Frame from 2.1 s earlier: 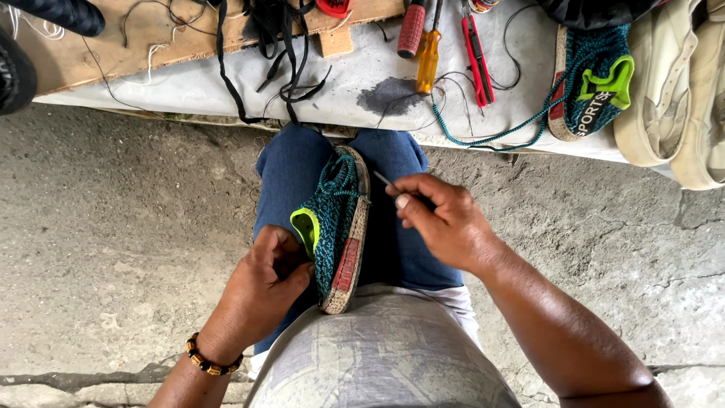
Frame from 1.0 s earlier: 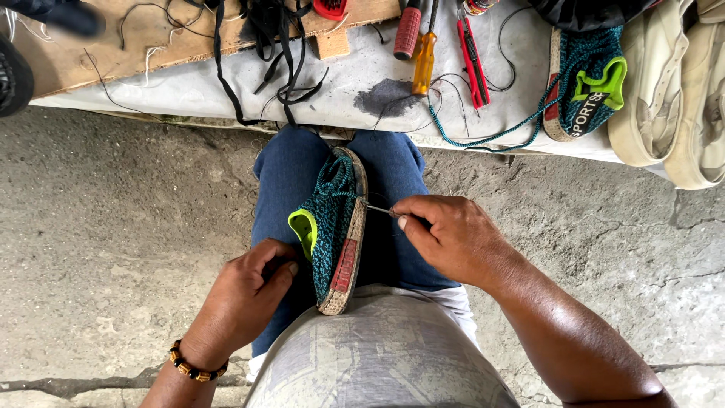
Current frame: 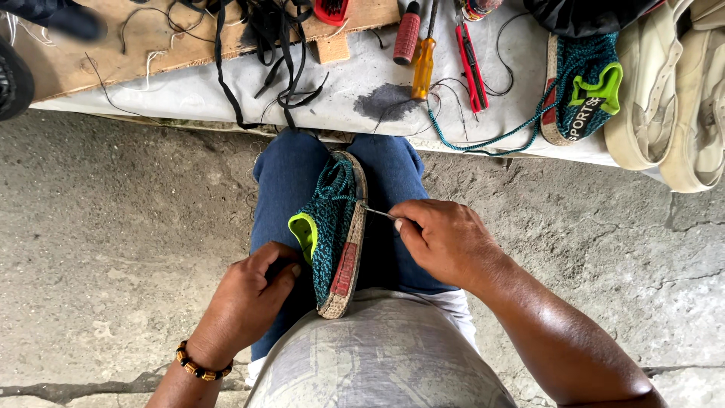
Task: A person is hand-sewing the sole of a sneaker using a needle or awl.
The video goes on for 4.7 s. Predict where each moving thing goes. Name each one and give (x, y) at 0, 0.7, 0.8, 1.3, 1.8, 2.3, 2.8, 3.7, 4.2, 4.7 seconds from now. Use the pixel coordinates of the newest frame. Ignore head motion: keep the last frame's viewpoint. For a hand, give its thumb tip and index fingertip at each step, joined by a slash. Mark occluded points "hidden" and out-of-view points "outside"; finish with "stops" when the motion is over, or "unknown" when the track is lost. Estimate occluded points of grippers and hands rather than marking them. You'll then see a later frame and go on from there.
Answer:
sewing awl: (393, 218) (394, 212) (393, 205) (395, 208) (463, 242) (381, 205) (380, 205) (433, 217) (402, 232) (393, 226)
left hand: (295, 271)/(298, 271) (295, 269)/(300, 265) (295, 269)/(301, 265) (296, 268)/(301, 265) (275, 268)/(275, 272) (295, 271)/(299, 272) (311, 266)/(306, 265) (335, 242)/(314, 262) (360, 237)/(333, 254) (359, 235)/(322, 256)
right hand: (402, 222)/(392, 214) (407, 217)/(394, 208) (405, 213)/(392, 202) (409, 213)/(393, 204) (458, 210)/(434, 208) (377, 215)/(379, 210) (360, 225)/(382, 210) (420, 217)/(408, 195) (410, 242)/(388, 216) (413, 239)/(387, 216)

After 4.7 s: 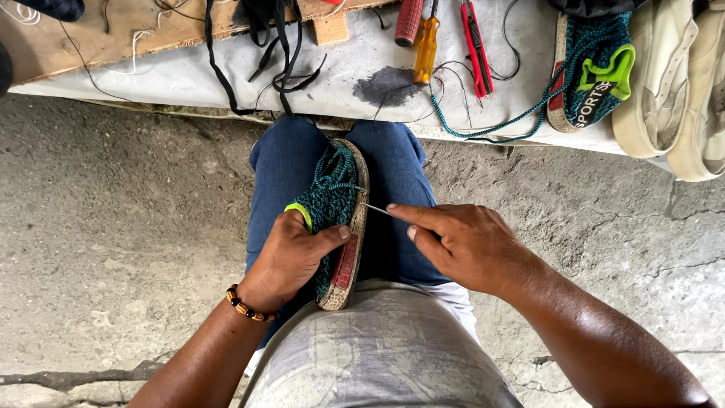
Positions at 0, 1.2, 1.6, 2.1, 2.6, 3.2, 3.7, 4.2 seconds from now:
teal knit sneaker with lime collar: (334, 218) (328, 210) (359, 217) (344, 228) stops
sewing awl: (394, 215) (356, 202) (410, 182) (395, 206) (388, 201) (387, 201) (403, 193) (458, 221)
left hand: (359, 225)/(321, 246) (352, 219)/(339, 233) (297, 251)/(292, 235) (263, 247)/(249, 227) (269, 299)/(277, 288) (342, 234)/(351, 236) (335, 240)/(340, 252) (307, 252)/(323, 245)
right hand: (415, 229)/(388, 205) (382, 209)/(355, 199) (420, 192)/(399, 188) (414, 212)/(393, 203) (399, 209)/(405, 210) (375, 207)/(386, 209) (372, 205)/(413, 207) (450, 193)/(439, 219)

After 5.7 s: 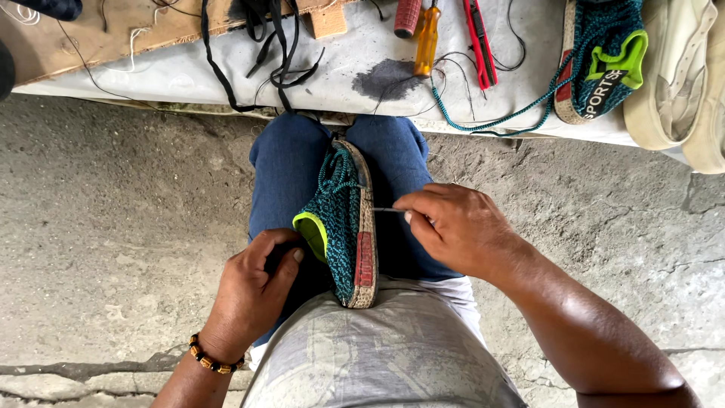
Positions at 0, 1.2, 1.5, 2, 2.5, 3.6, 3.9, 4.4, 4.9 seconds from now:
sewing awl: (398, 211) (417, 196) (413, 194) (402, 191) (391, 188) (393, 194) (429, 242) (380, 191) (436, 190)
left hand: (296, 255)/(299, 243) (299, 267)/(303, 260) (304, 266)/(308, 261) (309, 268)/(311, 262) (317, 269)/(317, 264) (321, 263)/(320, 256) (320, 260)/(314, 256) (306, 251)/(285, 269) (314, 254)/(312, 256)
right hand: (412, 212)/(396, 206) (423, 207)/(407, 199) (420, 206)/(404, 196) (402, 201)/(397, 182) (411, 194)/(394, 185) (391, 198)/(379, 168) (413, 211)/(428, 232) (352, 214)/(389, 209) (398, 181)/(396, 173)

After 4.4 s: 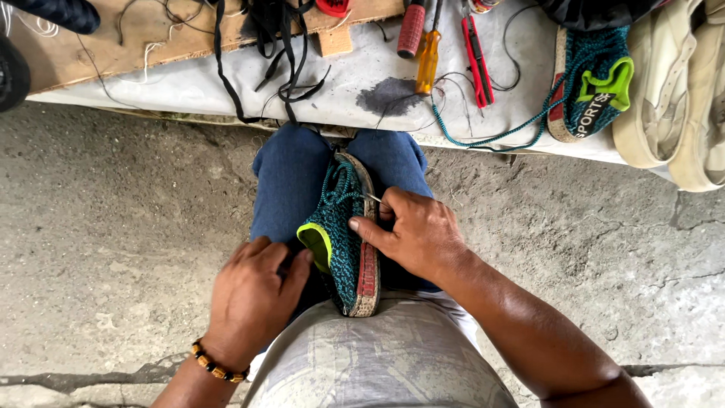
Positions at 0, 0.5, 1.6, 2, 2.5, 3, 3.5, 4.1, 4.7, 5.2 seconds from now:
sewing awl: (381, 201) (435, 201) (402, 226) (396, 220) (369, 217) (396, 216) (392, 213) (392, 215) (382, 209) (384, 203)
left hand: (307, 259)/(286, 276) (316, 262)/(313, 264) (370, 238)/(332, 258) (369, 237)/(336, 259) (361, 233)/(329, 255) (324, 263)/(309, 260) (253, 255)/(241, 241) (280, 258)/(283, 250) (326, 245)/(329, 264) (339, 240)/(345, 245)
right hand: (353, 223)/(389, 218) (399, 191)/(396, 183) (423, 238)/(395, 216) (429, 228)/(399, 217) (396, 225)/(369, 217) (410, 222)/(385, 210) (412, 222)/(386, 210) (407, 221)/(388, 211) (372, 216)/(391, 219) (371, 213)/(386, 215)

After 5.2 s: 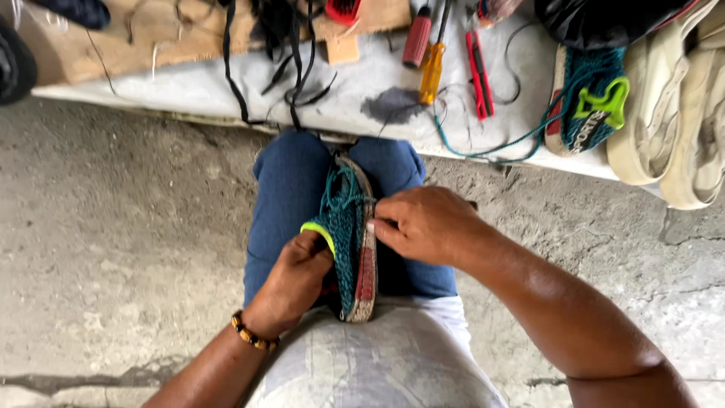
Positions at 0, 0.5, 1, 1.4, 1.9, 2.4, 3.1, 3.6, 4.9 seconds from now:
sewing awl: (385, 216) (391, 224) (431, 263) (394, 232) (389, 215) (391, 224) (398, 230) (400, 229) (432, 225)
left hand: (340, 252)/(346, 257) (333, 258)/(338, 270) (331, 253)/(331, 262) (238, 266)/(263, 238) (293, 260)/(292, 243) (288, 257)/(288, 254) (290, 268)/(288, 259) (283, 285)/(286, 301) (337, 278)/(316, 275)
right hand: (372, 227)/(387, 229) (370, 228)/(401, 236) (410, 228)/(402, 249) (399, 234)/(384, 242) (404, 221)/(387, 214) (401, 227)/(387, 222) (411, 234)/(398, 231) (389, 230)/(383, 206) (413, 205)/(409, 194)

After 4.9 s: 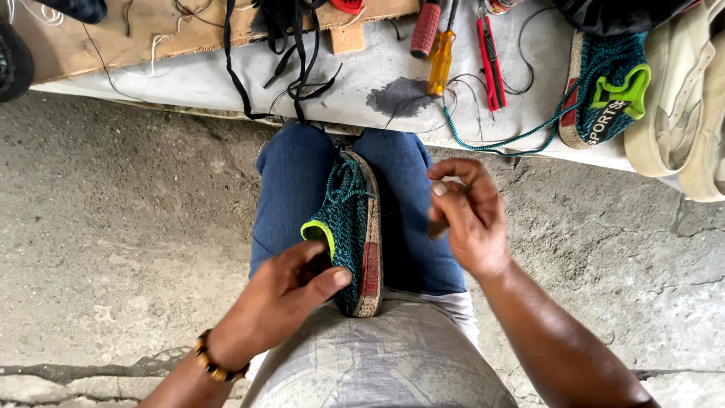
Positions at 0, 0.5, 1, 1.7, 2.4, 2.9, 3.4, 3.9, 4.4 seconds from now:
sewing awl: (439, 218) (414, 235) (404, 234) (382, 225) (395, 220) stops
thin black sewing thread: (397, 212) (267, 247) (267, 247) hidden hidden hidden (265, 242) (268, 242) hidden
left hand: (342, 271)/(320, 268) (379, 248)/(345, 256) (378, 249)/(339, 253) (361, 247)/(331, 249) (335, 269)/(307, 262) (270, 270)/(274, 253) (328, 256)/(330, 263) (339, 250)/(346, 260) (288, 268)/(291, 260)
right hand: (420, 197)/(416, 185) (426, 247)/(402, 219) (426, 245)/(398, 224) (418, 240)/(386, 220) (407, 228)/(394, 216) (397, 228)/(403, 228) (381, 230)/(398, 228) (383, 230)/(388, 224) (379, 232)/(397, 226)

